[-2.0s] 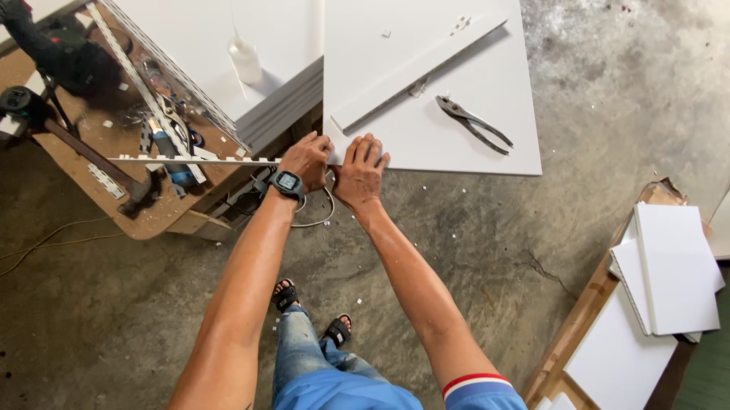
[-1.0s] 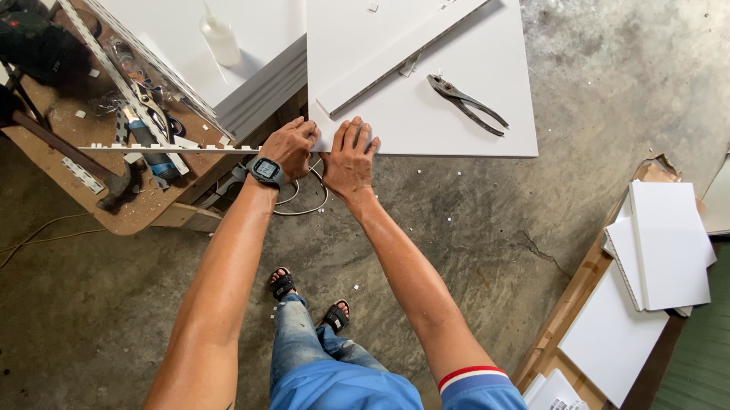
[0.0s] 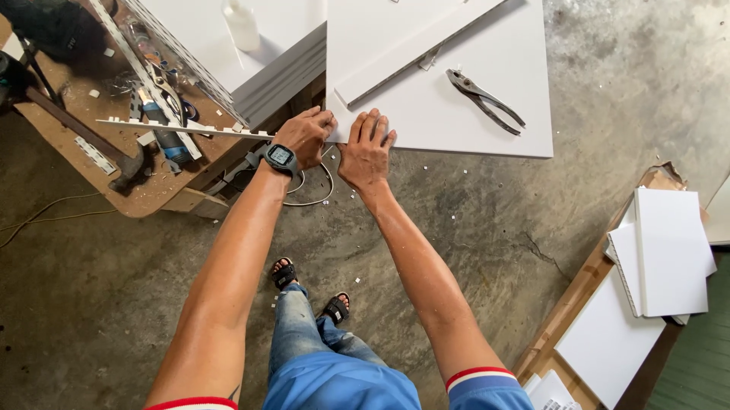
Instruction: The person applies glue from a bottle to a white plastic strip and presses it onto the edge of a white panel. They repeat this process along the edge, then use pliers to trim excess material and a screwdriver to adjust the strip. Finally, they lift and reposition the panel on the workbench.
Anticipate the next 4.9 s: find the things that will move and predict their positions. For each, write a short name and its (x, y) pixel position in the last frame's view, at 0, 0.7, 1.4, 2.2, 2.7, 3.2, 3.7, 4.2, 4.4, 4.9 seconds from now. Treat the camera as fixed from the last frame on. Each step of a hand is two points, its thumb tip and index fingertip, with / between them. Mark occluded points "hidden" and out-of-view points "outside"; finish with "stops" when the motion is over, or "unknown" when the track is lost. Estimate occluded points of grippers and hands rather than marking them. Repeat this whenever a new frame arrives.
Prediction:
glue bottle with thin nozzle: (241, 25) (241, 25) (210, 52) (246, 224) (255, 202) (257, 203) (255, 206) (254, 208) (253, 208) (251, 200)
notched white plastic edge strip: (214, 131) (201, 126) (146, 154) (150, 153) (145, 151) (147, 146) (146, 145) (145, 145) (146, 147) (140, 146)
left hand: (318, 138)/(335, 122) (304, 137)/(323, 131) (169, 186)/(191, 170) (138, 133)/(166, 139) (135, 131)/(163, 136) (135, 126)/(163, 132) (135, 124)/(164, 131) (134, 125)/(163, 132) (135, 126)/(164, 134) (130, 125)/(158, 132)
right hand: (341, 141)/(365, 113) (332, 119)/(351, 91) (161, 32)/(207, 25) (215, 189)/(252, 197) (208, 173)/(254, 184) (213, 173)/(259, 188) (211, 177)/(258, 192) (212, 179)/(257, 193) (209, 179)/(256, 193) (207, 174)/(254, 186)

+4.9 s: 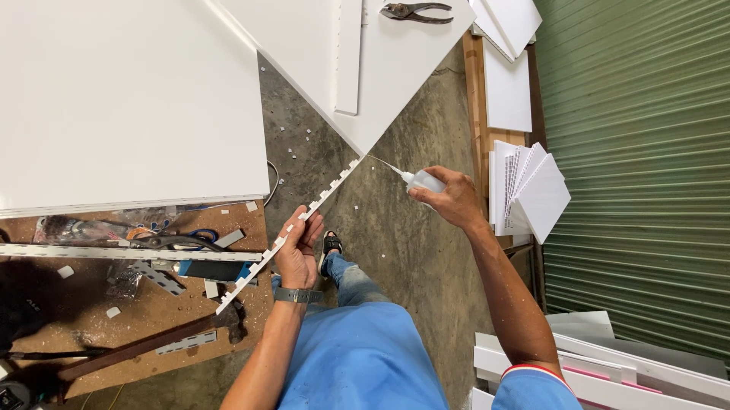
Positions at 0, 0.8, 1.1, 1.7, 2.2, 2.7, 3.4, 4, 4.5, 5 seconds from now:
glue bottle with thin nozzle: (425, 183) (426, 184) (427, 185) (359, 167) (209, 73) (240, 65) stops
notched white plastic edge strip: (292, 229) (293, 229) (293, 229) (297, 227) (286, 207) (289, 184) (306, 178) (305, 178) (302, 179) (299, 181)
left hand: (298, 220)/(303, 208) (299, 222)/(304, 209) (299, 222)/(304, 209) (307, 225)/(303, 207) (346, 227)/(336, 219) (375, 139)/(362, 88) (366, 121)/(366, 86) (373, 115)/(369, 88) (372, 111)/(365, 86) (368, 113)/(362, 87)
right hand: (411, 193)/(423, 174) (411, 194)/(422, 175) (412, 195)/(423, 176) (343, 180)/(361, 148) (188, 92)/(217, 53) (393, 119)/(398, 73) (374, 111)/(388, 71) (375, 104)/(387, 65) (374, 100)/(384, 63) (380, 97)/(386, 64)

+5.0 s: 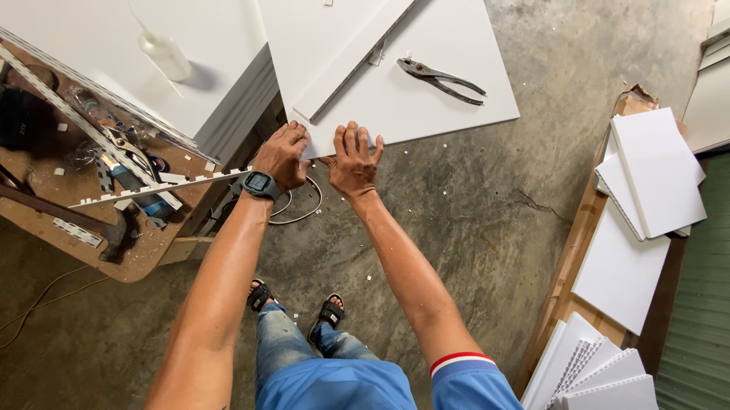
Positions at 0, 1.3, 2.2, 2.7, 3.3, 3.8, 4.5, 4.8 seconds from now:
left hand: (306, 163)/(305, 135) (311, 159)/(300, 135) (317, 152)/(298, 132) (319, 152)/(299, 135) (316, 149)/(299, 132) (303, 154)/(298, 132) (289, 154)/(300, 127) (298, 152)/(300, 128)

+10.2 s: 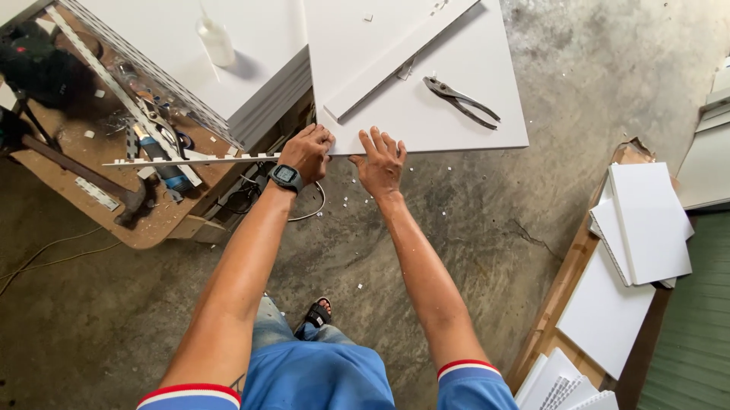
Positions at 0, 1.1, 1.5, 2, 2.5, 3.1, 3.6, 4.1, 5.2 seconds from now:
notched white plastic edge strip: (217, 159) (239, 187) (239, 187) (176, 200) (174, 183) (180, 191) (186, 197) (198, 192) (181, 215)
blue and black handled tool: (163, 164) (163, 164) (163, 164) (163, 164) (163, 164) (163, 164) (163, 164) (163, 164) (98, 216)
left hand: (323, 153)/(329, 137) (60, 206)/(64, 207) (98, 163)/(85, 177) (262, 203)/(280, 167) (309, 193)/(321, 167) (320, 195)/(318, 164) (307, 181)/(311, 165) (306, 180)/(306, 174) (47, 213)/(54, 210)
right hand: (349, 158)/(363, 130) (295, 239)/(303, 212) (261, 226)/(284, 218) (326, 210)/(323, 198) (330, 191)/(331, 179) (315, 196)/(317, 193) (319, 219)/(344, 200) (335, 196)/(352, 168) (69, 249)/(91, 197)

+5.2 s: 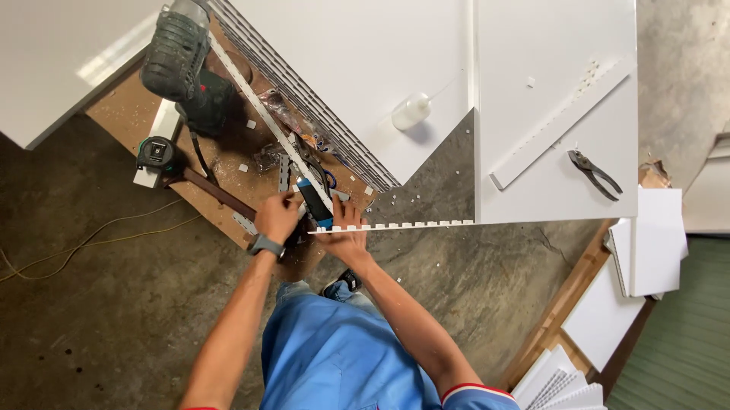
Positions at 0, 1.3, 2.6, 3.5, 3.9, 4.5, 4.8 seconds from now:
metal slip-joint pliers: (593, 173) (593, 173) (593, 173) (655, 151) (662, 201) stops
blue and black handled tool: (314, 202) (239, 168) (314, 164) stops
dark metal snips: (313, 167) (313, 167) (313, 167) (313, 167) (347, 159) (294, 134) (276, 136)
left hand: (297, 200)/(291, 195) (248, 178)/(216, 164) (430, 228)/(433, 213) (364, 215)/(359, 206) (379, 175)/(352, 162) (303, 145)/(307, 138) (305, 144)/(301, 130)
right hand: (319, 236)/(337, 192) (332, 253)/(332, 236) (611, 196)/(643, 173) (617, 156)/(633, 152) (562, 253)/(584, 248) (381, 299)/(393, 287) (380, 295)/(389, 282)

